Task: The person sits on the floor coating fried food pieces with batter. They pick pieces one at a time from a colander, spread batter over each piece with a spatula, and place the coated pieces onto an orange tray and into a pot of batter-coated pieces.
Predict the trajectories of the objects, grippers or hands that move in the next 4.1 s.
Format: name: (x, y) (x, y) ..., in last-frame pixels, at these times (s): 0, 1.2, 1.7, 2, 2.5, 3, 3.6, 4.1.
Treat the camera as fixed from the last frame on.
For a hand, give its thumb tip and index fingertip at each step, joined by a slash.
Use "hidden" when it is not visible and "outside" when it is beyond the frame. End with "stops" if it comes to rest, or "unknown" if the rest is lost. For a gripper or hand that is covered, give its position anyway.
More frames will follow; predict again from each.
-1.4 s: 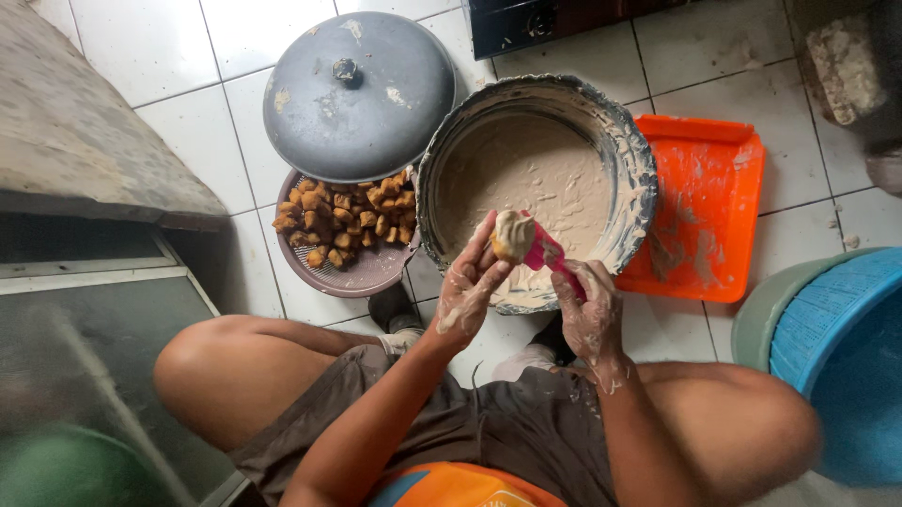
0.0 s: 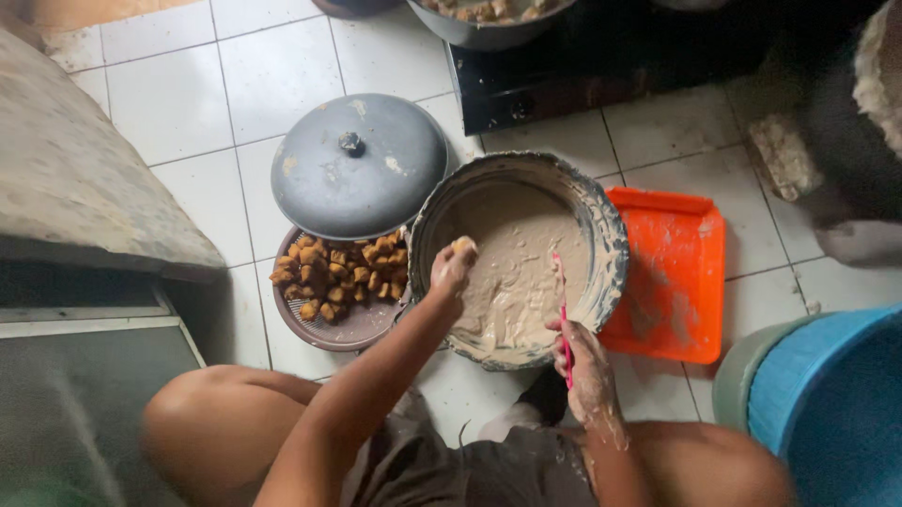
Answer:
pink spatula: (562, 313) (510, 353) (518, 345) (534, 339) (536, 324) (536, 311) (571, 298) (560, 317)
fried tofu piece: hidden hidden hidden hidden hidden (463, 296) (538, 326) (522, 321)
left hand: (470, 235)/(463, 234) (382, 310)/(368, 292) (372, 303)/(352, 284) (367, 288)/(348, 270) (370, 297)/(365, 295) (467, 288)/(466, 284) (527, 318)/(530, 299) (512, 316)/(517, 317)
right hand: (569, 326)/(550, 328) (519, 355)/(531, 355) (531, 363)/(524, 356) (546, 356)/(539, 349) (542, 340)/(539, 338) (522, 329)/(524, 329) (556, 318)/(553, 312) (552, 328)/(543, 337)

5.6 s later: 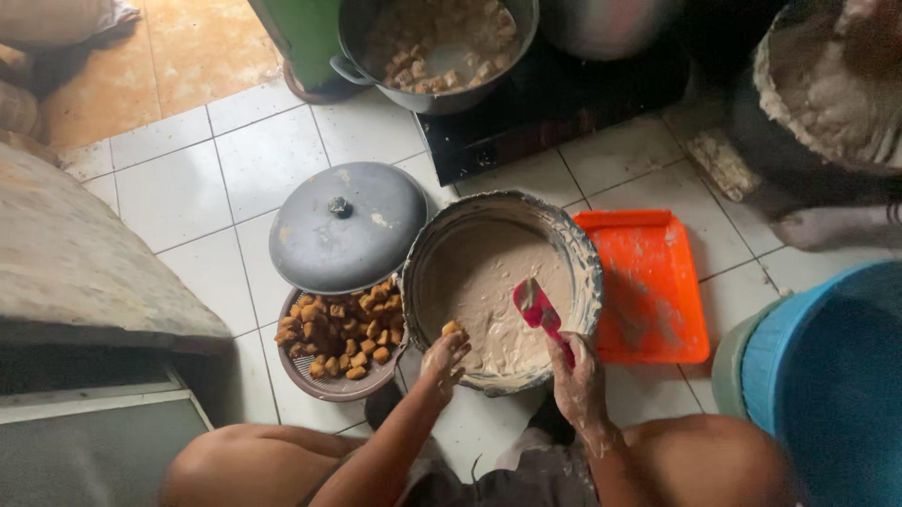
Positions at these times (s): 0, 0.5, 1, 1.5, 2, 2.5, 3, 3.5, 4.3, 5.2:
pink spatula: (547, 318) (550, 308) (527, 333) (516, 364) (532, 355) (526, 338) (542, 332) (546, 330) (516, 331) (542, 331)
fried tofu piece: (452, 331) (413, 35) hidden hidden hidden hidden hidden hidden hidden hidden
fried tofu piece: hidden hidden hidden hidden hidden (410, 318) (514, 357) (510, 359) (489, 319) (459, 300)
left hand: (459, 325)/(462, 321) (435, 125)/(418, 117) (365, 332)/(338, 329) (373, 329)/(343, 327) (332, 350)/(319, 339) (422, 316)/(414, 305) (517, 354)/(518, 346) (502, 357)/(504, 348) (489, 326)/(477, 309) (470, 314)/(448, 263)
right hand: (554, 340)/(557, 338) (558, 333)/(556, 335) (539, 351)/(532, 352) (526, 359)/(530, 358) (538, 365)/(532, 364) (519, 353)/(521, 356) (528, 348)/(517, 344) (527, 353)/(528, 347) (535, 359)/(522, 357) (546, 351)/(551, 344)

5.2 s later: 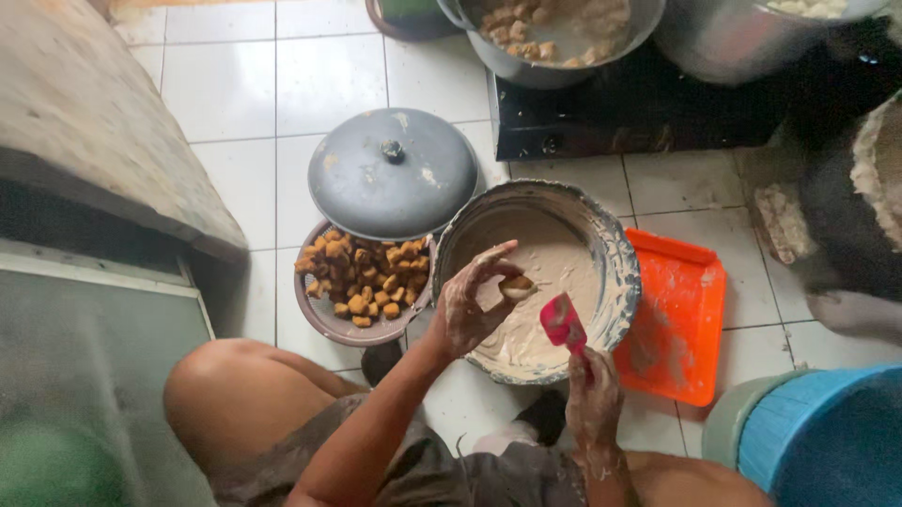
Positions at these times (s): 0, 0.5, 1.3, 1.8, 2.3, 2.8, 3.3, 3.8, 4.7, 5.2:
pink spatula: (572, 337) (572, 323) (573, 338) (527, 356) (494, 358) (488, 373) (545, 349) (552, 345) (534, 361) (546, 342)
fried tofu piece: (517, 286) (511, 294) outside hidden hidden hidden hidden hidden hidden hidden
fried tofu piece: hidden hidden hidden hidden hidden hidden (516, 351) (522, 361) (500, 325) (518, 343)
left hand: (516, 301)/(512, 246) (512, 310)/(501, 260) (503, 151)/(465, 119) (384, 311)/(361, 288) (361, 314)/(355, 301) (365, 294)/(363, 282) (509, 344)/(505, 336) (508, 360)/(511, 346) (496, 327)/(496, 329) (512, 360)/(511, 310)
right hand: (572, 358)/(576, 352) (577, 352)/(558, 348) (581, 350)/(561, 348) (535, 376)/(541, 375) (522, 377)/(519, 372) (499, 388)/(490, 383) (511, 375)/(526, 364) (519, 372)/(530, 361) (553, 363)/(520, 373) (556, 356)/(555, 353)

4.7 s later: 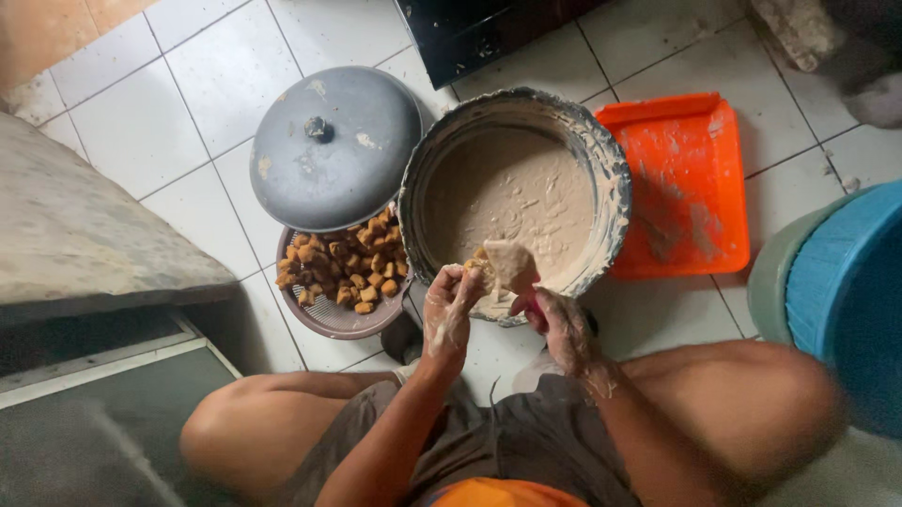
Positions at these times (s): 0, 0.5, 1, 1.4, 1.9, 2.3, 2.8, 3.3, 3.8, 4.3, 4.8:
pink spatula: (526, 293) (532, 269) (520, 268) (517, 255) (581, 237) (572, 237) (535, 265) (528, 298) (537, 296) (549, 278) (565, 270)
fried tofu piece: (479, 269) (494, 287) (445, 251) (445, 251) outside hidden hidden hidden hidden hidden hidden
left hand: (475, 273)/(477, 274) (491, 308)/(479, 254) (443, 255)/(436, 234) (462, 266)/(450, 249) (451, 35)/(412, 38) (373, 201)/(360, 195) (378, 276)/(370, 270) (376, 294)/(373, 291) (388, 269)/(375, 265) (525, 305)/(513, 296) (511, 283)/(514, 286)
right hand: (545, 289)/(517, 309) (545, 282)/(546, 276) (535, 289)/(537, 282) (537, 280)/(524, 292) (594, 252)/(572, 262) (583, 247)/(561, 260) (550, 277)/(553, 271) (542, 300)/(542, 295) (541, 309)/(537, 304) (524, 313)/(532, 292) (548, 295)/(551, 283)

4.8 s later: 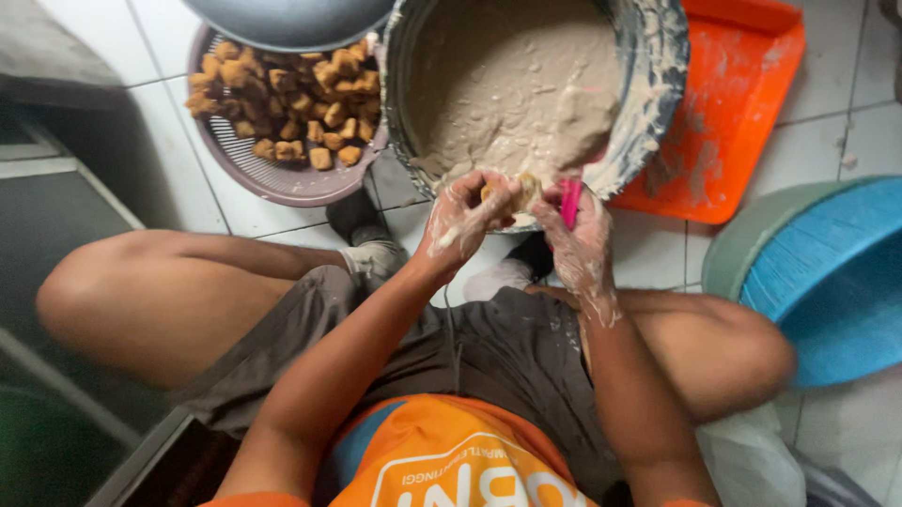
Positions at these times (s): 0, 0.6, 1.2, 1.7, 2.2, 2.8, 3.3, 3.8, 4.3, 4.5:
pink spatula: (574, 183) (542, 175) (571, 161) (540, 165) (568, 131) (543, 163) (514, 190) (527, 152) (551, 129) (554, 126)
fried tofu piece: (516, 190) (511, 162) (481, 122) (508, 143) outside hidden hidden hidden hidden hidden
left hand: (510, 183)/(509, 186) (514, 183)/(495, 118) (497, 143)/(485, 90) (511, 165)/(489, 98) outside (346, 137)/(334, 125) (326, 117)/(329, 144) (345, 86)/(340, 79) (519, 163)/(520, 152) (519, 159)/(521, 141)
right hand: (546, 208)/(551, 193) (552, 195)/(543, 186) (574, 189)/(585, 175) (548, 193)/(539, 190) (572, 168)/(553, 172) (554, 185)/(550, 174) (527, 193)/(528, 188) (527, 167)/(521, 162) (515, 155)/(525, 143) (526, 155)/(533, 144)

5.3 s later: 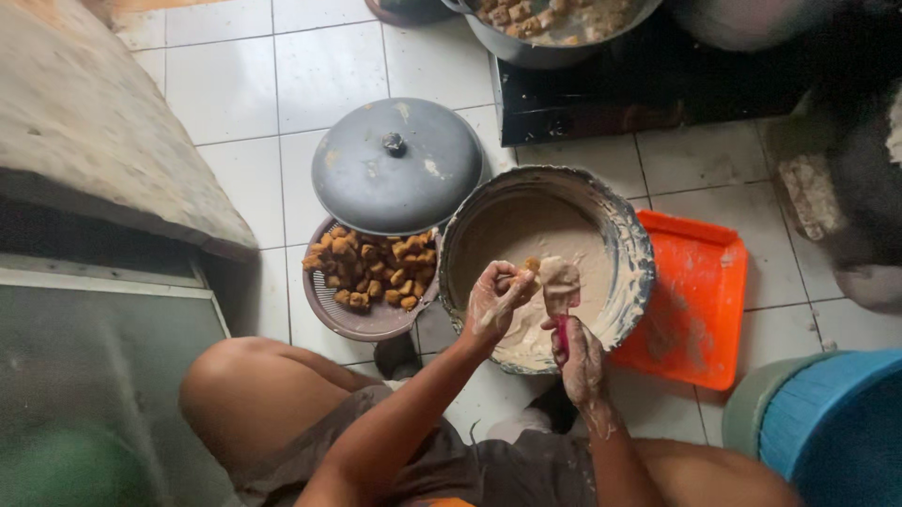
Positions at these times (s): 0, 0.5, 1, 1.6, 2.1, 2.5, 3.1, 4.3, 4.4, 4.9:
pink spatula: (561, 315) (568, 303) (573, 301) (590, 296) (602, 303) (561, 323) (526, 362) (577, 323) stops
fried tofu piece: (530, 268) (540, 295) (499, 268) (497, 333) hidden hidden hidden hidden hidden hidden
fried tofu piece: hidden hidden hidden hidden hidden hidden (403, 308) (555, 339) (555, 340) (536, 301)
left hand: (526, 278)/(521, 275) (522, 319)/(530, 279) (502, 278)/(496, 262) (514, 326)/(510, 325) (500, 116)/(449, 103) (389, 291)/(369, 268) (419, 305)/(411, 310) (548, 347)/(538, 353) (544, 338)/(541, 345) (522, 304)/(528, 308)
right hand: (575, 320)/(547, 329) (575, 322)/(577, 316) (573, 323)/(578, 318) (594, 323)/(578, 327) (605, 311)/(589, 315) (571, 343)/(567, 336) (532, 362)/(536, 354) (563, 338)/(558, 337) (567, 339)/(558, 336) (575, 337)/(558, 341)

